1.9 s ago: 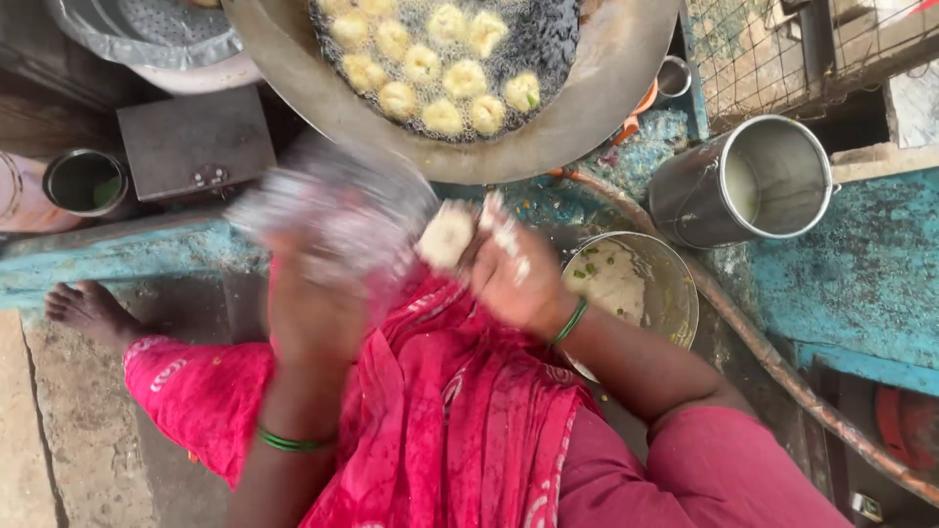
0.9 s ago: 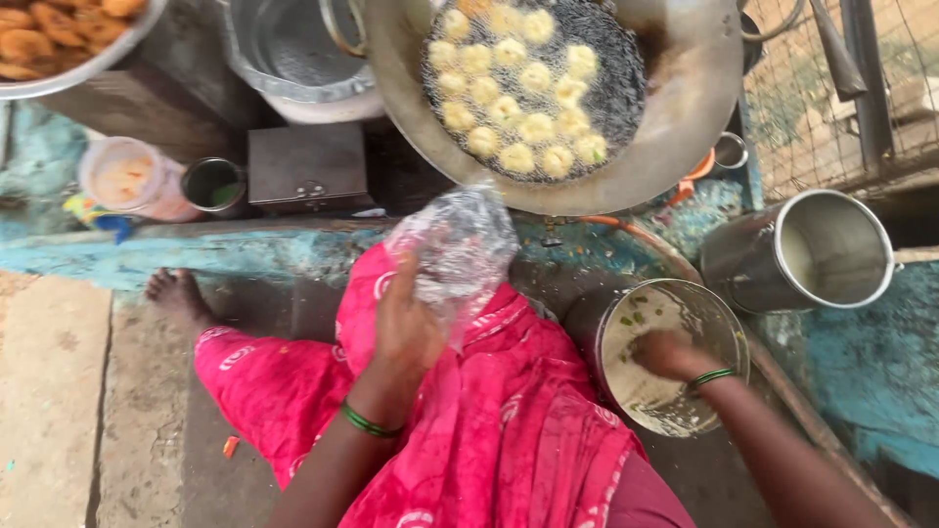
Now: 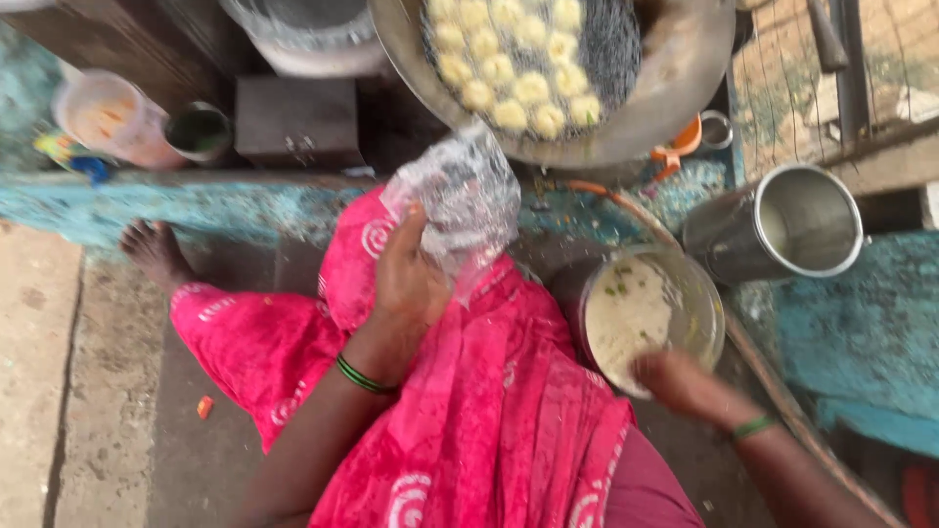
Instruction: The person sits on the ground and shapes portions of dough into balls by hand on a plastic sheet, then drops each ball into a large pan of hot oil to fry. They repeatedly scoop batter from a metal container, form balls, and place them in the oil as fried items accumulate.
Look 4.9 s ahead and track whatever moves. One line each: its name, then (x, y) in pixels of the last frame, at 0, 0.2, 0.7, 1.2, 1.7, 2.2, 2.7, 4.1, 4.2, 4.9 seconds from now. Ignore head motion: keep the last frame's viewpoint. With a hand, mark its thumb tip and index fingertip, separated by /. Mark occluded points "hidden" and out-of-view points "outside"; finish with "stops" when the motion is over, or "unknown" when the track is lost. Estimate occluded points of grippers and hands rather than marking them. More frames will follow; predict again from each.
clear plastic sheet: (458, 198) (469, 204) (474, 214) (453, 213) (393, 201) (415, 217) (421, 220) (436, 231) (439, 227) (486, 226)
steel batter container: (648, 321) (648, 321) (648, 321) (648, 321) (648, 321) (648, 321) (644, 320) (637, 268) stops
dough ball: hidden (603, 260) (482, 232) (478, 223) (559, 156) (615, 91) (615, 91) hidden hidden hidden
left hand: (420, 208)/(447, 183) (426, 214)/(458, 190) (428, 219)/(469, 208) (426, 231)/(458, 205) (336, 206)/(373, 174) (364, 219)/(403, 196) (372, 216)/(412, 194) (384, 228)/(419, 209) (388, 233)/(428, 208) (442, 219)/(480, 213)
right hand: (632, 373)/(636, 376) (603, 299)/(601, 283) (500, 307)/(496, 257) (523, 253)/(510, 235) (570, 158)/(563, 176) (656, 106)/(657, 106) (562, 286)/(575, 304) (606, 356)/(603, 358) (620, 359)/(612, 357) (521, 309)/(510, 262)

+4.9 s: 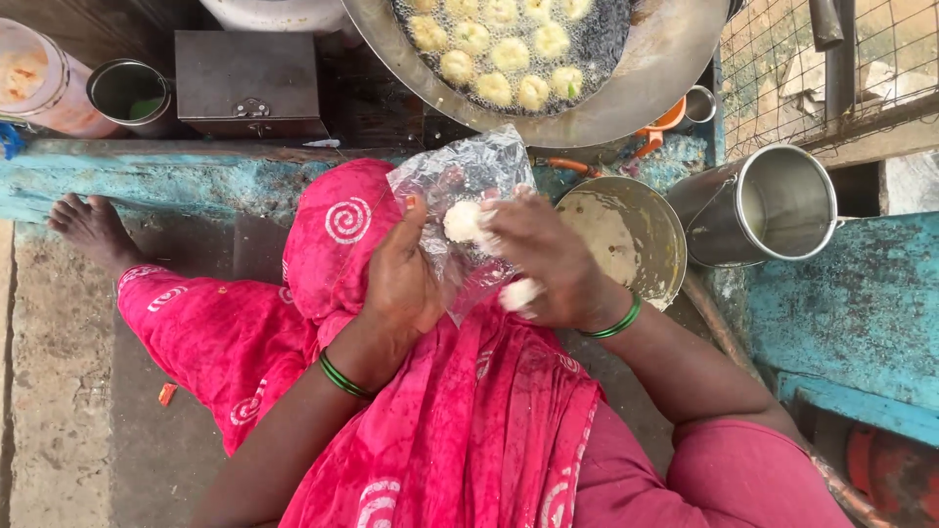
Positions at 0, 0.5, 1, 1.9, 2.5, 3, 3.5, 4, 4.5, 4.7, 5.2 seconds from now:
clear plastic sheet: (461, 202) (451, 215) (415, 193) (405, 219) (413, 217) (446, 210) (464, 213) (444, 214) (377, 178) (396, 200) (407, 214)
dough ball: hidden hidden hidden hidden hidden (578, 274) (475, 229) (461, 232) (522, 159) (556, 59) hidden
left hand: (414, 194)/(455, 188) (410, 203)/(450, 190) (391, 186)/(407, 154) (339, 211)/(384, 196) (345, 203)/(392, 186) (400, 202)/(434, 183) (414, 201)/(453, 176) (408, 209)/(448, 193) (309, 178)/(357, 147) (340, 191)/(382, 168) (355, 194)/(400, 177)
right hand: (498, 296)/(487, 245) (505, 242)/(478, 226) (520, 228)/(484, 220) (618, 226)/(607, 216) (550, 321)/(556, 323) (585, 289)/(576, 273) (500, 297)/(493, 243) (511, 251)/(491, 228) (543, 172)/(536, 180) (566, 65)/(559, 69) (593, 238)/(601, 245)

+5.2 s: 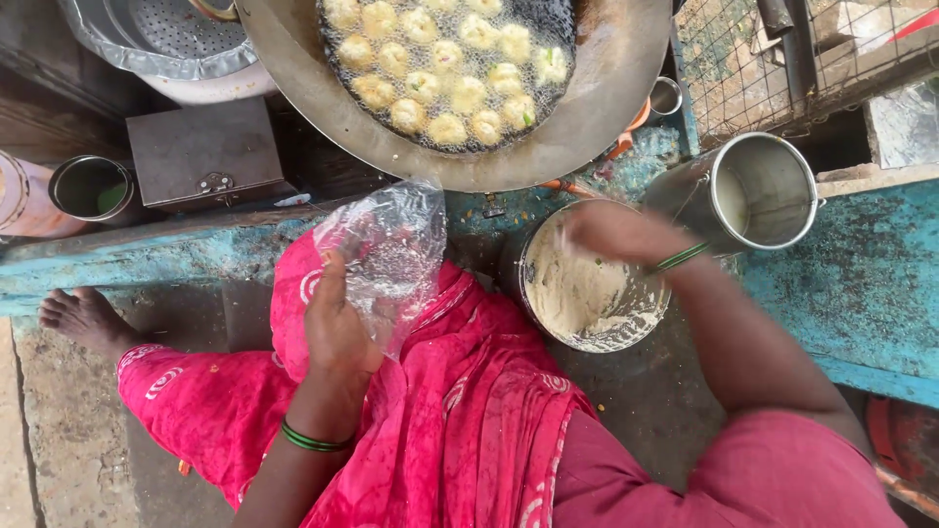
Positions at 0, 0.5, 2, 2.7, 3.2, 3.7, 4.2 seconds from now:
clear plastic sheet: (384, 257) (396, 252) (419, 248) (349, 254) (357, 265) (379, 264) (381, 244)
dough ball: hidden hidden (430, 266) (547, 67) hidden hidden hidden
left hand: (328, 248)/(372, 221) (341, 252)/(381, 221) (373, 250)/(409, 228) (280, 265)/(323, 224) (296, 270)/(329, 248) (322, 260)/(366, 229) (333, 251)/(368, 218)
right hand: (579, 238)/(588, 244) (554, 315)/(557, 316) (473, 272)/(449, 265) (540, 92)/(542, 99) (538, 19)/(542, 13) (522, 284)/(522, 274) (580, 337)/(581, 339)

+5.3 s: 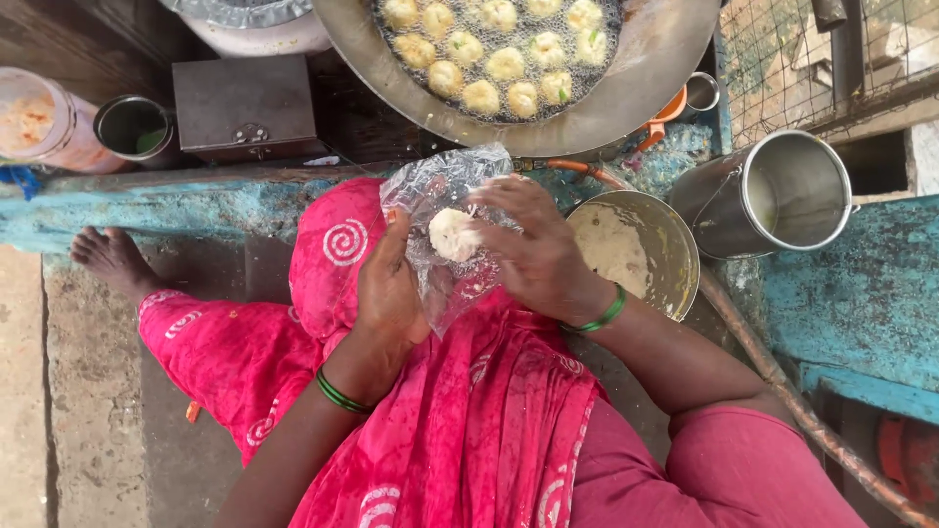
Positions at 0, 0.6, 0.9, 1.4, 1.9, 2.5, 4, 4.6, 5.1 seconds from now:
clear plastic sheet: (445, 220) (376, 194) (379, 215) (377, 225) (403, 222) (433, 206) (367, 199) (385, 221) (411, 224)
dough ball: (453, 233) (489, 218) (535, 31) hidden hidden hidden hidden hidden hidden
dough ball: hidden hidden hidden hidden hidden (554, 244) (513, 161) (572, 36) hidden
left hand: (398, 209)/(439, 192) (327, 194)/(367, 173) (324, 208)/(366, 178) (322, 218)/(366, 188) (350, 212)/(398, 187) (392, 205)/(423, 178) (305, 199)/(353, 166) (333, 219)/(380, 195) (356, 217)/(405, 190)
right hand: (494, 240)/(475, 234) (542, 209)/(517, 204) (540, 30)/(533, 29) (586, 80)/(605, 94) (560, 318)/(569, 325) (566, 269)/(555, 253) (540, 158)/(523, 165) (591, 41)/(592, 44) (563, 325)/(568, 326)

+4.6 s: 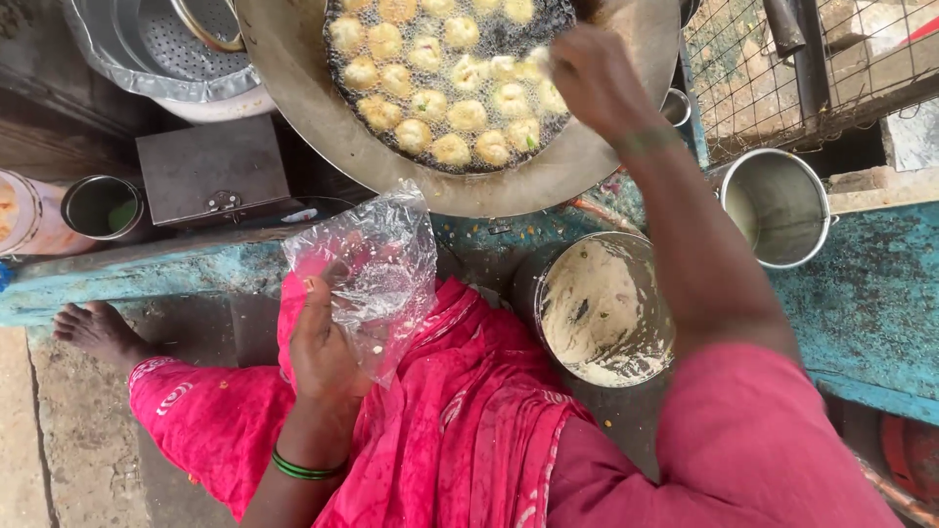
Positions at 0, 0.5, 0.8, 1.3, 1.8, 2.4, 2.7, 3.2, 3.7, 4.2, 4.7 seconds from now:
clear plastic sheet: (367, 271) (392, 273) (402, 267) (415, 259) (431, 263) (431, 240) (389, 255) (395, 287) (408, 264) (403, 266) (426, 255)
dough ball: hidden hidden hidden (552, 267) (446, 282) (442, 267) (466, 277) (491, 32) hidden hidden hidden
left hand: (313, 278)/(359, 244) (336, 274)/(383, 239) (351, 268)/(394, 231) (369, 262)/(403, 226) (387, 259)/(425, 237) (414, 273)/(429, 229) (380, 255)/(387, 218) (323, 271)/(370, 242) (334, 263)/(385, 222) (334, 261)/(387, 222) (380, 257)/(415, 222)
right hand: (556, 65)/(558, 67) (559, 338)/(564, 337) (575, 347)/(577, 349) (560, 303)/(551, 288) (475, 344)/(461, 302) (478, 283)/(464, 254) (501, 260)/(474, 249) (492, 51)/(481, 57) (580, 307)/(588, 307) (592, 352)/(595, 353) (531, 311)/(522, 293)

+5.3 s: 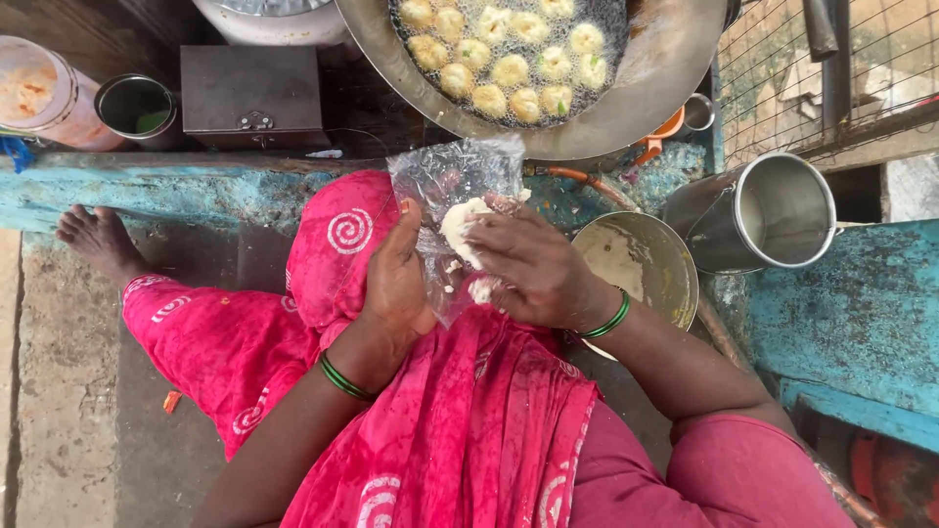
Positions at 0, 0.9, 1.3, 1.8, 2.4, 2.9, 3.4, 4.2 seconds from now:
clear plastic sheet: (455, 213) (390, 203) (397, 213) (428, 224) (427, 212) (444, 202) (453, 201) (417, 204)
dough ball: (465, 229) (539, 135) (555, 36) hidden hidden hidden hidden hidden
dough ball: hidden hidden hidden hidden hidden (556, 233) (463, 219) (478, 240)
left hand: (408, 204)/(457, 192) (326, 188)/(373, 158) (337, 213)/(390, 188) (387, 213)/(420, 187) (381, 203)/(418, 172) (391, 191)/(433, 162) (402, 195)/(440, 165) (384, 193)/(399, 158)
right hand: (491, 280)/(480, 251) (546, 149)/(544, 124) (556, 34)/(546, 33) (586, 310)/(590, 312) (573, 355)/(572, 357) (546, 277)/(542, 262) (480, 292)/(472, 242) (523, 220)/(489, 216)

